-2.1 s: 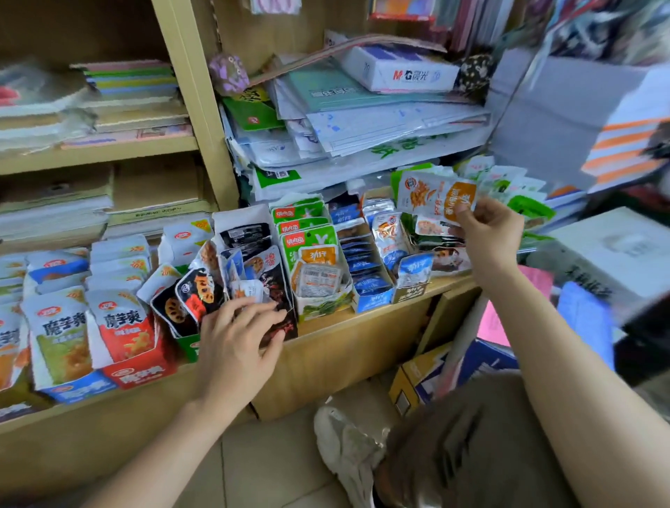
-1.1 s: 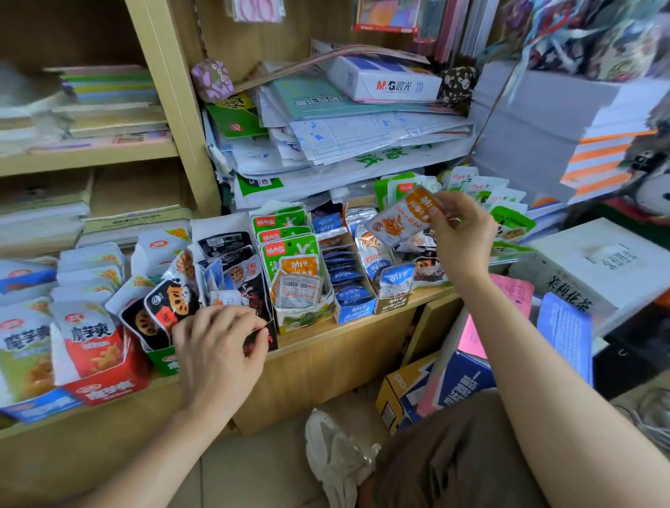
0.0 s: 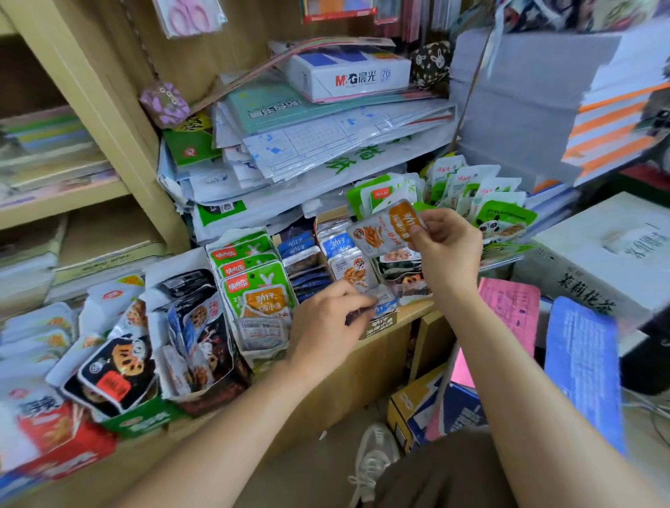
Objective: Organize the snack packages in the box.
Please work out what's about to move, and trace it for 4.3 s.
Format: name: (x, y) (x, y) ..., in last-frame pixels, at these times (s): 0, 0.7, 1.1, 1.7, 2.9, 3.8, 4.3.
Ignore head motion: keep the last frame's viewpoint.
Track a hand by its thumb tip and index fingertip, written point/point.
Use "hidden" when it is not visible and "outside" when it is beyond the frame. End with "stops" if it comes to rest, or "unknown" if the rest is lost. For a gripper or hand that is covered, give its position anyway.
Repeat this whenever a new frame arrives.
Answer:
orange and white snack packet: (386, 229) (403, 222) (414, 218) (366, 284) (351, 292) stops
bunch of blue and silver snack packets: (381, 301) (369, 296) (321, 226) (260, 220) (231, 234) (270, 243) (251, 240)
left hand: (375, 308)/(378, 297) (370, 287)/(363, 281) (300, 218)/(295, 220) (229, 223)/(226, 226) (192, 240)/(191, 243) (234, 246)/(234, 249) (218, 242)/(216, 242)
right hand: (415, 225)/(416, 219) (436, 218)/(437, 212) (448, 217)/(449, 211) (385, 255)/(373, 248) (339, 255)/(337, 207) (350, 241)/(349, 217) (345, 239)/(348, 216)

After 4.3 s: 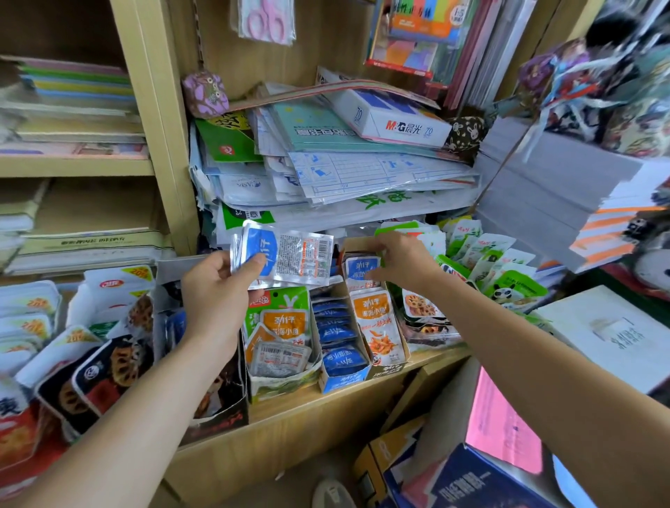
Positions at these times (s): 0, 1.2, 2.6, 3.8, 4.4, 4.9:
bunch of blue and silver snack packets: (284, 257) (283, 258) (255, 248) (391, 277) (367, 302) (339, 320)
blue and white snack packet: (362, 270) (379, 244) (335, 289) hidden hidden hidden
left hand: (258, 254)/(256, 253) (256, 255)/(254, 258) (228, 248)/(226, 250) (349, 294)/(337, 271) (330, 329)/(326, 278) (343, 323)/(340, 296)
right hand: (367, 275)/(373, 252) (384, 232)/(394, 227) (351, 289)/(348, 278) (402, 281)/(418, 268) (382, 301)/(388, 284) (333, 342)/(335, 298)

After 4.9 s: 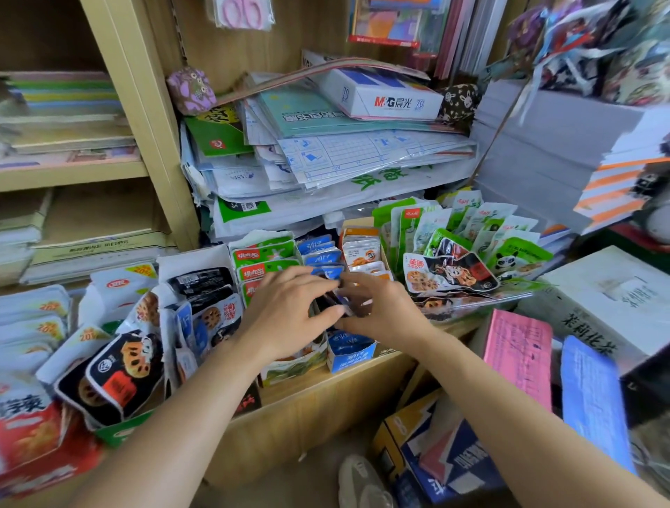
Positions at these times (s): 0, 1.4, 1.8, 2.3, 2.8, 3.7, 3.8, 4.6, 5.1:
orange and white snack packet: hidden (399, 321) (404, 334) (398, 310) (386, 308) (381, 306) stops
bunch of blue and silver snack packets: (340, 301) (340, 312) (339, 311) (342, 309) (343, 308) (351, 320) (336, 323) hidden hidden
silver-backed orange snack packet: hidden hidden hidden hidden hidden (288, 341) (280, 322) (272, 337) (268, 344)
left hand: (344, 302)/(341, 277) (351, 314)/(335, 306) (349, 316)/(333, 305) (350, 316)/(335, 305) (353, 318)/(338, 298) (281, 328)/(281, 322) (270, 309)/(264, 320) (258, 315)/(263, 312) (267, 348)/(267, 340)
right hand: (336, 323)/(335, 280) (399, 326)/(387, 296) (413, 335)/(401, 320) (397, 305)/(395, 256) (390, 343)/(374, 315) (343, 337)/(335, 301) (322, 343)/(314, 305) (295, 343)/(294, 296) (278, 352)/(292, 290)

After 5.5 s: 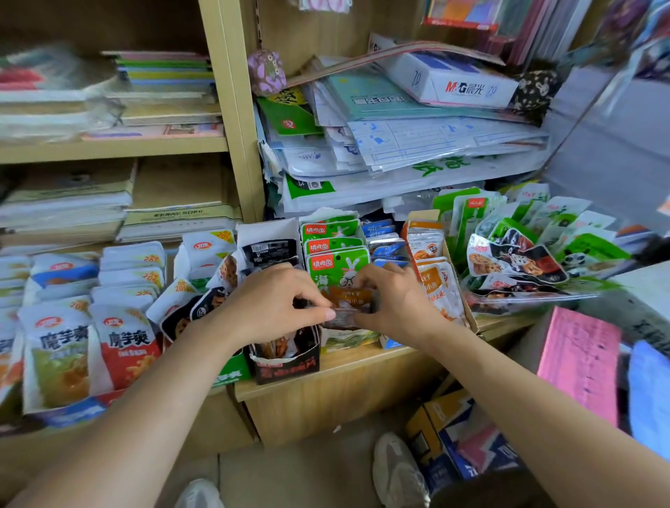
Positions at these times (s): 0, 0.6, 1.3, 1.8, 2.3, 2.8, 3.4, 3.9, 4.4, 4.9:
silver-backed orange snack packet: (343, 316) (390, 251) (465, 287) (455, 317) stops
orange and white snack packet: (350, 301) (422, 253) (469, 298) hidden hidden hidden hidden hidden hidden hidden
orange and white snack packet: hidden (342, 313) (370, 299) (404, 255) (456, 277) hidden hidden (439, 278) stops
green seaweed packet with rabbit: (338, 269) (338, 269) (338, 269) (338, 269) (338, 269) (352, 296) (360, 309) (337, 285) (339, 297) (339, 297)
blue and white snack packet: hidden hidden hidden hidden hidden hidden hidden (274, 332) (268, 322) (327, 258)
left hand: (335, 310)/(334, 305) (341, 275)/(338, 244) (365, 281)/(363, 280) (391, 248)/(387, 248) (387, 277)/(387, 253) (347, 275)/(349, 261) (344, 307)/(341, 301) (272, 301)/(282, 275) (244, 324)/(249, 318) (258, 315)/(269, 274)
right hand: (346, 319)/(354, 287) (403, 257)/(406, 244) (485, 290)/(482, 285) (449, 265)/(457, 235) (470, 289)/(461, 257) (394, 298)/(392, 259) (384, 305)/(384, 293) (332, 326)/(320, 292) (272, 334)/(290, 325) (354, 257)/(352, 261)

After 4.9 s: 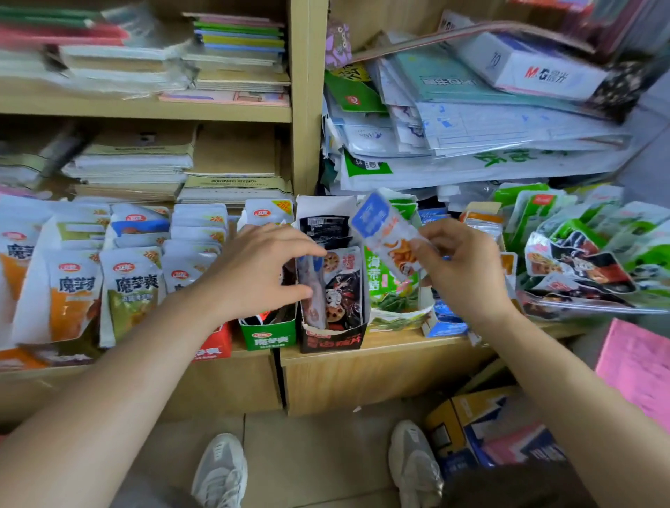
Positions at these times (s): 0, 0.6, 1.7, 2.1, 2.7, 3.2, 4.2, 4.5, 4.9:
blue and white snack packet: (389, 238) (453, 277) hidden hidden (461, 286) (461, 286) (461, 286) (461, 286) hidden
blue and white snack packet: (312, 288) (324, 304) (317, 243) (312, 253) (323, 232) (395, 237) (508, 226) (517, 244) (503, 254)
orange and white snack packet: hidden hidden (361, 230) (364, 230) (499, 204) (501, 256) (501, 265) stops
blue and silver snack packet: hidden hidden hidden hidden (366, 205) (438, 208) (427, 207) (442, 223) (474, 274)
left hand: (316, 286)/(328, 247) (341, 305)/(333, 275) (305, 218)/(305, 220) (300, 224)/(305, 214) (303, 213)/(311, 209) (380, 217)/(386, 207) (404, 225)/(401, 214) (417, 227)/(422, 210) (495, 280)/(483, 243)
right hand: (418, 239)/(417, 243) (475, 272)/(465, 265) (365, 256)/(372, 236) (388, 230)/(398, 227) (539, 209)/(553, 207) (536, 253)/(532, 241) (523, 232)/(526, 227) (537, 245)/(537, 228) (525, 251)/(521, 229)

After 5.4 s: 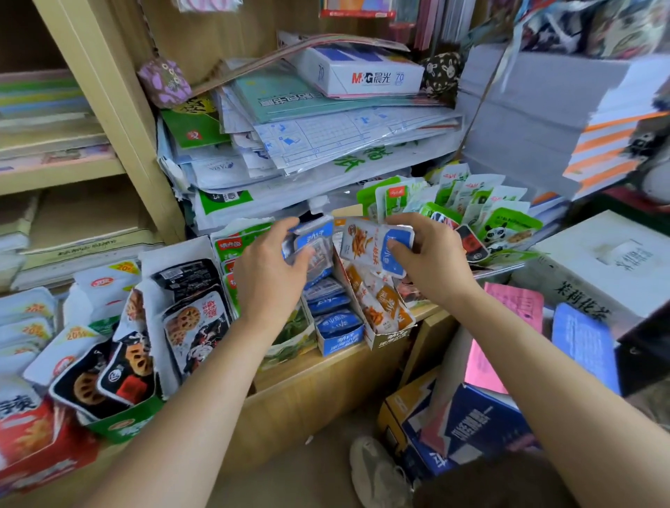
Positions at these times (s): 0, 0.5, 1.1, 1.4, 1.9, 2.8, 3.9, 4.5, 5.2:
blue and white snack packet: (377, 247) (362, 276) (335, 285) (328, 283) (315, 279) stops
blue and silver snack packet: (312, 246) (331, 265) (315, 274) hidden hidden hidden hidden hidden hidden
black lotus root snack packets: (107, 374) (107, 374) (107, 374) (107, 374) (107, 374) (103, 387) (150, 278) (170, 340) (150, 351)
yellow-green konjac snack packet: (63, 353) (63, 353) (63, 353) (63, 353) (63, 353) (63, 353) (63, 353) (94, 367) outside
left hand: (310, 245)/(293, 218) (333, 259)/(335, 249) (302, 310)/(305, 255) (190, 312)/(190, 279) (156, 277)/(149, 278) (107, 378)/(117, 351) (70, 292)/(41, 251) (82, 355)/(58, 325) outside
right hand: (395, 238)/(391, 217) (356, 283)/(352, 258) (340, 301)/(331, 273) (286, 299)/(284, 278) (200, 371)/(206, 360) (159, 356)/(144, 311) (172, 309)/(189, 260) (178, 340)/(191, 267) (141, 362)/(157, 344)

